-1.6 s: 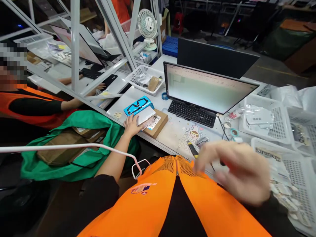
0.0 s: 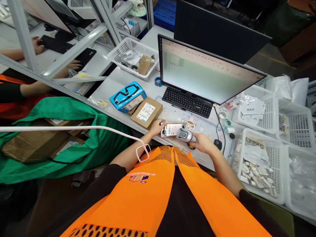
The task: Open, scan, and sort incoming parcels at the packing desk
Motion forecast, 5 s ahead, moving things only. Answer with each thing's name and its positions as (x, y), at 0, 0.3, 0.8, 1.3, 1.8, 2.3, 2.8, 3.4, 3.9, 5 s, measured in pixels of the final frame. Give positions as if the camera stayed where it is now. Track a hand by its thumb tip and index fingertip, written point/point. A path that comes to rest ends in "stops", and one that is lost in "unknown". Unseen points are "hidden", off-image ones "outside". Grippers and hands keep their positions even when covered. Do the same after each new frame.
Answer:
silver-white product box: (171, 130) (170, 129) (171, 132) (167, 131) (168, 131) (168, 131) (168, 132) (169, 127) (170, 132) (87, 91)
gray barcode scanner: (185, 136) (183, 132) (201, 129) (201, 131) (201, 131) hidden hidden (201, 130) (201, 130) (196, 127)
left hand: (167, 123)/(166, 122) (166, 124)/(163, 120) (162, 137)/(164, 126) (162, 136)/(160, 124) (162, 137)/(161, 125) (162, 137)/(161, 125) (162, 138)/(162, 125) (166, 136)/(161, 121) (165, 139)/(162, 125) (90, 97)/(69, 92)
right hand: (190, 143)/(189, 141) (188, 140)/(189, 137) (196, 133)/(200, 131) (203, 119)/(206, 115) (196, 115)/(197, 114) (191, 117)/(195, 110) (194, 114)/(195, 111) (199, 139)/(205, 134) (198, 139)/(196, 138) (196, 134)/(202, 132)

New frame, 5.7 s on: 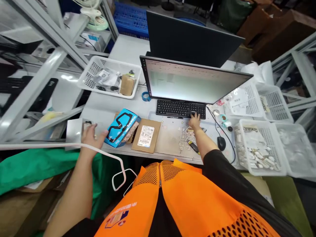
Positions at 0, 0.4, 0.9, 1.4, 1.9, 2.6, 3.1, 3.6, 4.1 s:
blue box with goggles picture: (122, 128) (125, 124) (161, 127) (177, 137) (174, 137) (175, 137) (174, 141) stops
gray barcode scanner: (200, 128) (203, 130) (202, 135) (201, 145) (203, 136) (205, 143) (202, 133) stops
left hand: (107, 130)/(97, 123) (127, 137)/(106, 124) (157, 140)/(149, 127) (176, 143)/(169, 135) (173, 145)/(166, 135) (175, 145)/(165, 134) (170, 154)/(163, 138) (171, 152)/(163, 138) (172, 152)/(163, 137)
right hand: (189, 121)/(191, 115) (201, 126)/(201, 122) (202, 143)/(206, 136) (206, 151)/(203, 147) (207, 145)/(206, 144) (209, 150)/(206, 147) (201, 139)/(206, 132) (194, 121)/(196, 115) (197, 120)/(197, 116)

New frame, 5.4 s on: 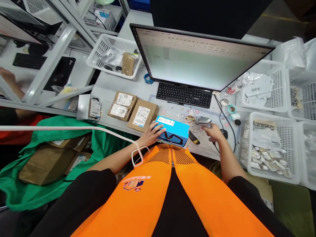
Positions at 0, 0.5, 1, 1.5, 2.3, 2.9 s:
blue box with goggles picture: (172, 131) (177, 135) (111, 116) (95, 105) stops
gray barcode scanner: (203, 122) (181, 113) (200, 118) (201, 124) (200, 125) (191, 125)
left hand: (160, 138)/(165, 130) (164, 139)/(172, 134) (117, 131)/(94, 119) (100, 113)/(81, 108) (101, 112)/(83, 109) (101, 133)/(92, 130)
right hand: (202, 127)/(204, 129) (180, 121)/(180, 119) (199, 123)/(202, 126) (198, 131)/(204, 127) (198, 125)/(206, 121) (189, 109)/(192, 102)

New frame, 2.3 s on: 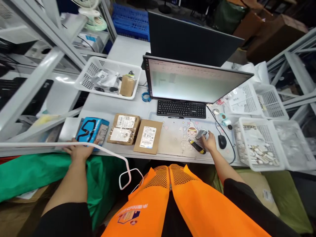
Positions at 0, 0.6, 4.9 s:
left hand: (97, 139)/(73, 139) (103, 165)/(89, 163) outside/(124, 229)
right hand: (202, 135)/(208, 130) (190, 121)/(191, 114) outside/(147, 220)

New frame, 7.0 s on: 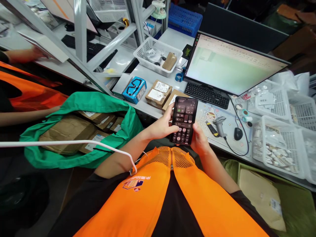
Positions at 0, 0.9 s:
left hand: (181, 130)/(180, 101) (151, 116)/(153, 107)
right hand: (192, 123)/(183, 113) (199, 121)/(183, 118)

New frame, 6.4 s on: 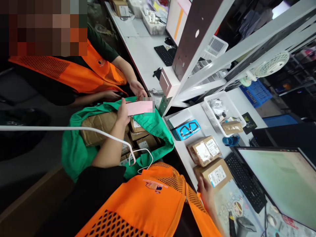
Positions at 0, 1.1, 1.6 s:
black smartphone: (140, 107) (207, 165) (204, 167)
left hand: (123, 96)/(132, 103) (199, 162)/(196, 159) (211, 175)/(212, 162)

